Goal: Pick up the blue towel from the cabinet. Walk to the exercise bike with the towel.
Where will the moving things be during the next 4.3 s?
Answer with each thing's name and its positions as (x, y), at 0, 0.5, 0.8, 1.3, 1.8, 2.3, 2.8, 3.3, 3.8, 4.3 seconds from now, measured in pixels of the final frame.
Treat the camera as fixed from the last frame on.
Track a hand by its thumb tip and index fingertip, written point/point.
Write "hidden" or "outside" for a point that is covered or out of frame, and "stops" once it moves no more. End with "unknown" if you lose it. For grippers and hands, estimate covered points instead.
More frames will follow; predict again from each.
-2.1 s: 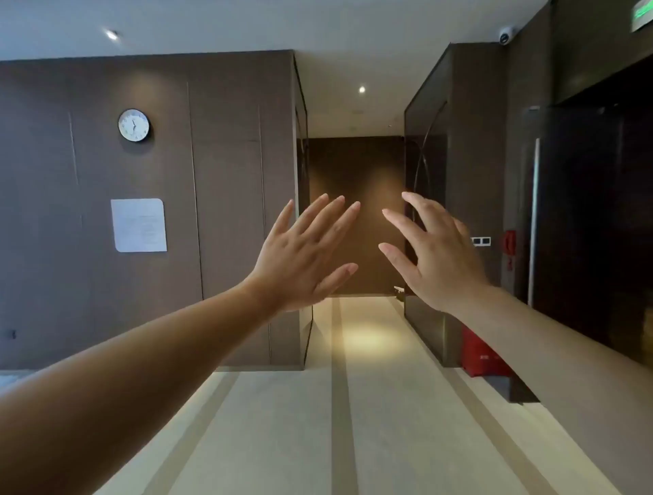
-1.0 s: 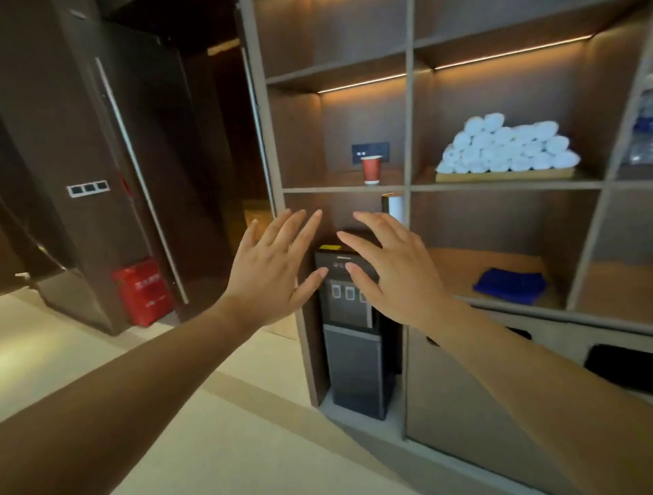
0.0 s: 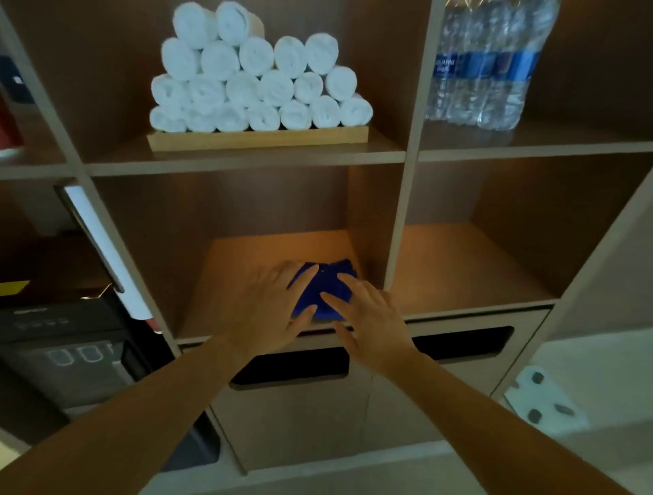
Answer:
blue towel: (322, 289) (322, 289) (318, 285) (320, 296) (308, 305) (89, 485) hidden hidden hidden hidden
left hand: (316, 304)/(312, 268) (311, 312)/(313, 290) (308, 322)/(308, 304) (310, 330)/(305, 314) (283, 333)/(285, 327) outside/(30, 475) unknown
right hand: (335, 322)/(324, 292) (329, 311)/(325, 290) (322, 311)/(321, 303) (325, 320)/(317, 304) (309, 323)/(302, 312) (102, 442)/(87, 435) unknown

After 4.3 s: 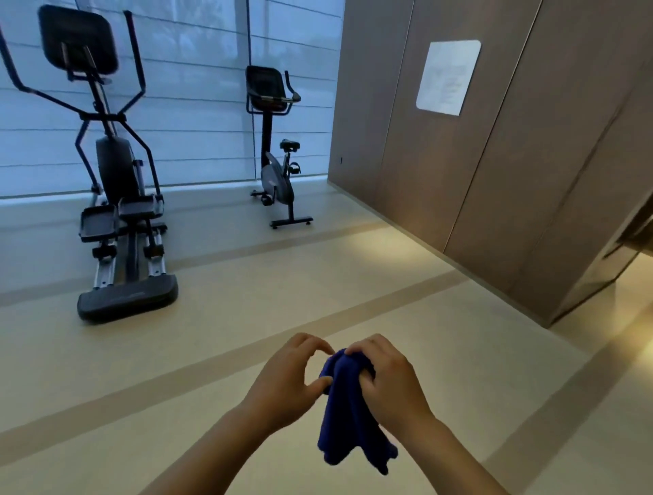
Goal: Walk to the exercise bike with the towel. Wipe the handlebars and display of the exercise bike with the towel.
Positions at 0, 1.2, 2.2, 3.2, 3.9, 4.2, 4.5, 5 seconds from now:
blue towel: (350, 408) (316, 176) (324, 142) (334, 127) (333, 119) (325, 111) (315, 104) (306, 84)
left hand: (335, 379)/(337, 353) (312, 169)/(317, 164) (322, 141)/(325, 138) (331, 125)/(334, 124) (328, 119)/(330, 118) (319, 113)/(322, 109) (309, 106)/(312, 102) (299, 81)/(300, 78)
right hand: (359, 363)/(343, 356) (321, 180)/(322, 171) (327, 150)/(328, 145) (341, 129)/(338, 127) (338, 121)/(335, 118) (329, 114)/(326, 111) (320, 108)/(316, 104) (308, 83)/(305, 80)

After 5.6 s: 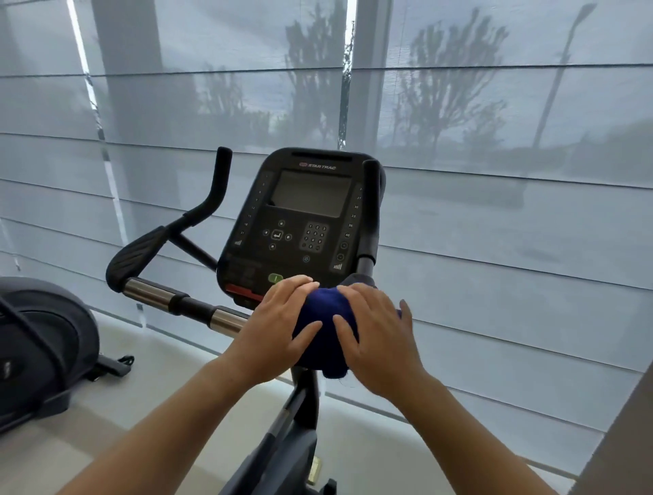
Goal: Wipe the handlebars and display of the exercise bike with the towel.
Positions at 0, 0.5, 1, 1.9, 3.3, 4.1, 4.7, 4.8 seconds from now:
blue towel: (324, 327) (345, 315) (347, 310) (337, 312) (325, 331) (313, 338) (319, 345) (320, 345)
left hand: (319, 316)/(320, 282) (329, 306)/(316, 282) (318, 336)/(306, 292) (288, 316)/(295, 298) (286, 317)/(277, 336) (284, 318)/(277, 336) (286, 315)/(300, 304) (294, 322)/(309, 298)
right hand: (336, 316)/(335, 292) (333, 295)/(318, 288) (319, 313)/(348, 282) (321, 298)/(348, 278) (306, 324)/(317, 312) (289, 335)/(305, 321) (296, 362)/(316, 318) (309, 363)/(323, 318)

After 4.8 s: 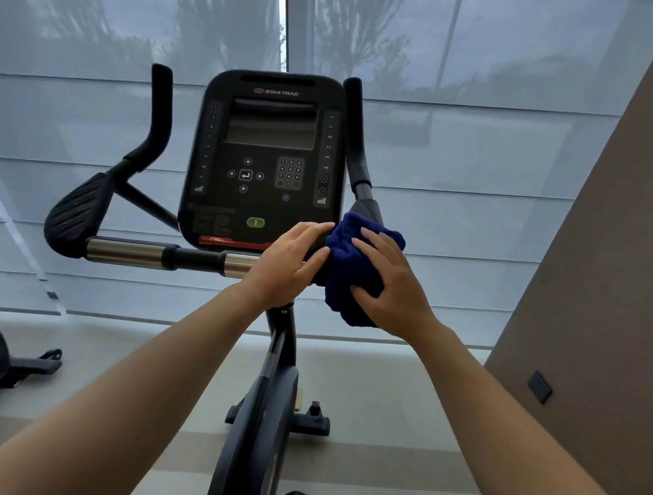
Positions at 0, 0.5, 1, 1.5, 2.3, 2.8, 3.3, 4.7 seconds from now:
blue towel: (357, 265) (364, 247) (366, 244) (367, 254) (370, 151) (354, 118) (362, 164) (338, 242)
left hand: (328, 249)/(333, 224) (351, 242)/(358, 208) (354, 235)/(377, 222) (352, 242)/(360, 207) (356, 146)/(366, 115) (339, 128)/(348, 101) (346, 160)/(358, 149) (317, 236)/(319, 203)
right hand: (350, 284)/(354, 240) (358, 250)/(362, 212) (365, 235)/(356, 215) (356, 253)/(362, 223) (370, 154)/(372, 127) (352, 133)/(352, 97) (359, 160)/(354, 144) (322, 221)/(338, 229)

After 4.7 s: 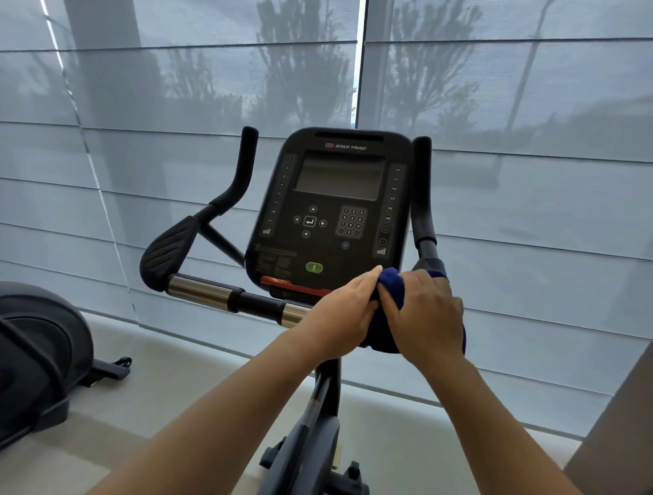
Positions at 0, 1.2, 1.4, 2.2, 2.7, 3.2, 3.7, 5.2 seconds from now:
blue towel: (398, 304) (440, 176) (430, 160) (430, 173) (424, 167) (413, 168) (415, 232) (404, 324)
left hand: (377, 296)/(380, 261) (427, 178)/(435, 147) (412, 174)/(421, 141) (415, 178)/(430, 146) (411, 178)/(419, 152) (395, 198)/(398, 162) (380, 256)/(383, 227) (340, 303)/(334, 320)
right hand: (383, 281)/(399, 290) (438, 176)/(445, 156) (415, 171)/(433, 141) (422, 173)/(431, 153) (418, 176)/(430, 151) (400, 185)/(406, 154) (399, 217)/(407, 222) (396, 309)/(393, 303)

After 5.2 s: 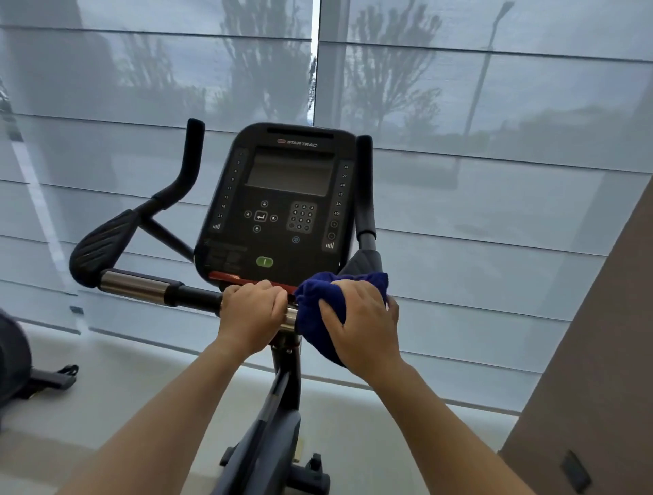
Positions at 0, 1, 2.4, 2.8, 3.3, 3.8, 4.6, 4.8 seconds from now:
blue towel: (335, 310) (290, 284) (266, 314) (267, 316) (205, 303) (259, 313) (144, 299) (160, 292)
left hand: (279, 293)/(274, 310) (265, 261)/(266, 244) (264, 329)/(268, 300) (262, 331)/(269, 294) (198, 312)/(212, 280) (255, 335)/(262, 289) (145, 327)/(172, 255) (160, 312)/(179, 263)
right hand: (326, 296)/(326, 291) (266, 295)/(275, 253) (254, 332)/(273, 301) (246, 341)/(270, 283) (190, 320)/(210, 277) (236, 339)/(263, 287) (126, 329)/(158, 261) (145, 314)/(167, 262)

